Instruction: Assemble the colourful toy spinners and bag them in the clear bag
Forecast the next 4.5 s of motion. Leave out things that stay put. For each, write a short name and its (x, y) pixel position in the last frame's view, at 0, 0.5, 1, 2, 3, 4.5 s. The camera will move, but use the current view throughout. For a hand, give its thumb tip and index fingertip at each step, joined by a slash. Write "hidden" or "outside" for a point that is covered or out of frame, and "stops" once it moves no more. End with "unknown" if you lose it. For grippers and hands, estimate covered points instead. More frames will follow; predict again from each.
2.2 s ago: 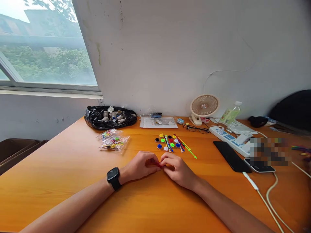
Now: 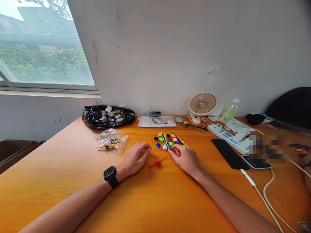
red toy spinner: (158, 164) (158, 164) (158, 164) (158, 165) (148, 149) (143, 144)
white spinner arrow: (166, 142) (166, 142) (166, 142) (166, 142) (168, 146) (168, 148)
left hand: (150, 149)/(150, 152) (152, 150)/(152, 153) (152, 151)/(152, 154) (158, 167)/(163, 165) (153, 163)/(159, 165) (153, 159)/(159, 156)
right hand: (171, 150)/(172, 152) (170, 149)/(170, 151) (172, 148)/(172, 151) (169, 152)/(169, 155) (172, 153)/(168, 148) (171, 147)/(168, 144)

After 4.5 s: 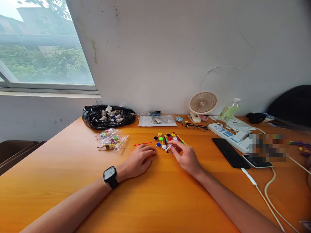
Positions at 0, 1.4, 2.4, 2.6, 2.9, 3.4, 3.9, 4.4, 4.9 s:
white spinner base: (164, 147) (164, 147) (164, 147) (164, 147) (164, 147) (165, 148) (159, 161) stops
white spinner arrow: (169, 148) (171, 147) (172, 147) (172, 149) (173, 147) (173, 150) (163, 153) (161, 159) (160, 161)
left hand: (153, 158)/(159, 156) (153, 158)/(159, 155) (154, 158)/(159, 155) (153, 158)/(159, 155) (153, 158)/(159, 156) (153, 158)/(159, 155) (157, 167)/(161, 159) (160, 164)/(161, 161) (160, 164)/(162, 163)
right hand: (171, 147)/(168, 144) (173, 148)/(172, 150) (173, 147)/(172, 149) (173, 149)/(172, 151) (173, 147)/(172, 149) (172, 150)/(171, 151) (168, 153)/(166, 154) (158, 161)/(162, 161) (161, 160)/(162, 157)

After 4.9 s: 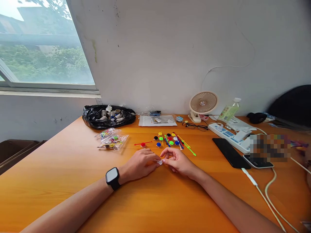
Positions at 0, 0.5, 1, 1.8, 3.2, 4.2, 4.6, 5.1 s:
blue spinner arrow: (168, 142) (168, 142) (168, 142) (168, 142) (173, 145) (169, 149) stops
left hand: (160, 164)/(162, 163) (160, 168)/(161, 167) (158, 159)/(159, 151) (147, 147)/(148, 143) (147, 146)/(148, 147) (151, 149)/(152, 149) stops
right hand: (161, 160)/(162, 157) (162, 159)/(163, 158) (167, 154)/(165, 159) (172, 150)/(171, 149) (174, 145)/(173, 147) (173, 150)/(166, 151) (170, 153)/(165, 150) (169, 154)/(165, 151)

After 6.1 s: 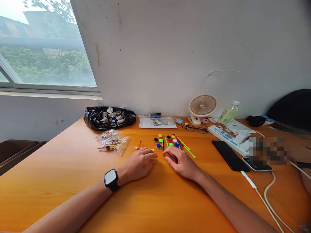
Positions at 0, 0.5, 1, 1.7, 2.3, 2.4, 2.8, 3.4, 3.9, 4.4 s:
white spinner base: (144, 149) (140, 143) stops
white spinner arrow: (144, 149) (140, 142) stops
blue spinner base: (158, 146) (158, 146) (158, 146) (156, 160) (159, 166) stops
blue spinner arrow: (168, 153) (168, 154) (168, 155) (164, 160) (160, 159) (160, 160) (160, 164) (162, 166) (163, 166) (160, 166)
left hand: (155, 160)/(159, 158) (152, 158)/(156, 149) (154, 160)/(158, 153) (156, 164)/(159, 152) (158, 163)/(161, 162) (157, 163)/(160, 163) (157, 166)/(161, 168) (159, 170)/(156, 172) (160, 172)/(159, 170) (156, 161)/(156, 153)
right hand: (167, 157)/(164, 156) (167, 156)/(164, 157) (168, 156)/(164, 158) (171, 161)/(170, 166) (163, 161)/(160, 161) (164, 163)/(161, 164) (167, 167)/(163, 169) (167, 167)/(164, 170) (166, 168)/(164, 169) (173, 152)/(164, 156)

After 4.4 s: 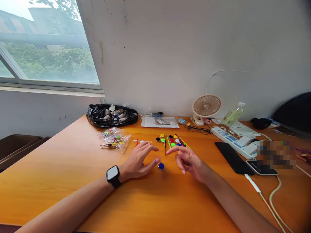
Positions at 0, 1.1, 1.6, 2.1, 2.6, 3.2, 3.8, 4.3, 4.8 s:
blue spinner base: (161, 166) (161, 166) (161, 166) (161, 166) (161, 166) (161, 166) (157, 156) (151, 151) (142, 143)
blue spinner arrow: (161, 166) (161, 166) (161, 166) (161, 166) (161, 166) (161, 166) (156, 157) (148, 143) (142, 142)
black spinner arrow: (166, 148) (169, 144) (170, 146) (171, 145) (172, 145) (171, 145) (169, 144) (168, 142) (167, 139)
left hand: (158, 160)/(159, 152) (158, 158)/(160, 154) (158, 158)/(160, 155) (160, 164)/(164, 155) (165, 186)/(171, 155) (167, 185)/(171, 157) (163, 171)/(160, 164) (153, 151)/(151, 151) (162, 172)/(169, 160)
right hand: (176, 152)/(167, 156) (175, 150)/(167, 149) (174, 151)/(167, 148) (174, 147)/(170, 147) (176, 148)/(168, 144) (175, 146)/(168, 146) (173, 149)/(168, 144) (174, 152)/(166, 151) (171, 152)/(164, 144)

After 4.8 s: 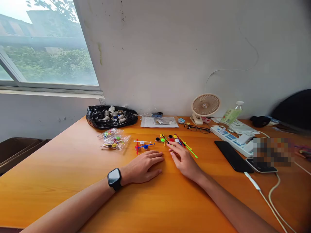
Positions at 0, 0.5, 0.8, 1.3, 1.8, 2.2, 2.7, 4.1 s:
black spinner base: (157, 139) (157, 139) (157, 139) (157, 139) (157, 139) (161, 158) stops
black spinner arrow: (167, 140) (165, 139) (163, 142) (164, 143) (165, 143) (168, 154) (162, 153) (163, 156)
left hand: (162, 173)/(168, 161) (161, 171)/(166, 156) (161, 171)/(165, 156) (161, 171)/(166, 156) (161, 171)/(166, 156) (159, 165)/(162, 152) (156, 156)/(160, 156) (157, 158)/(164, 156)
right hand: (171, 152)/(163, 144) (171, 152)/(163, 143) (169, 149)/(163, 145) (167, 150)/(163, 147) (166, 151)/(163, 146) (176, 145)/(177, 157) (165, 155)/(165, 153) (166, 158)/(165, 160)

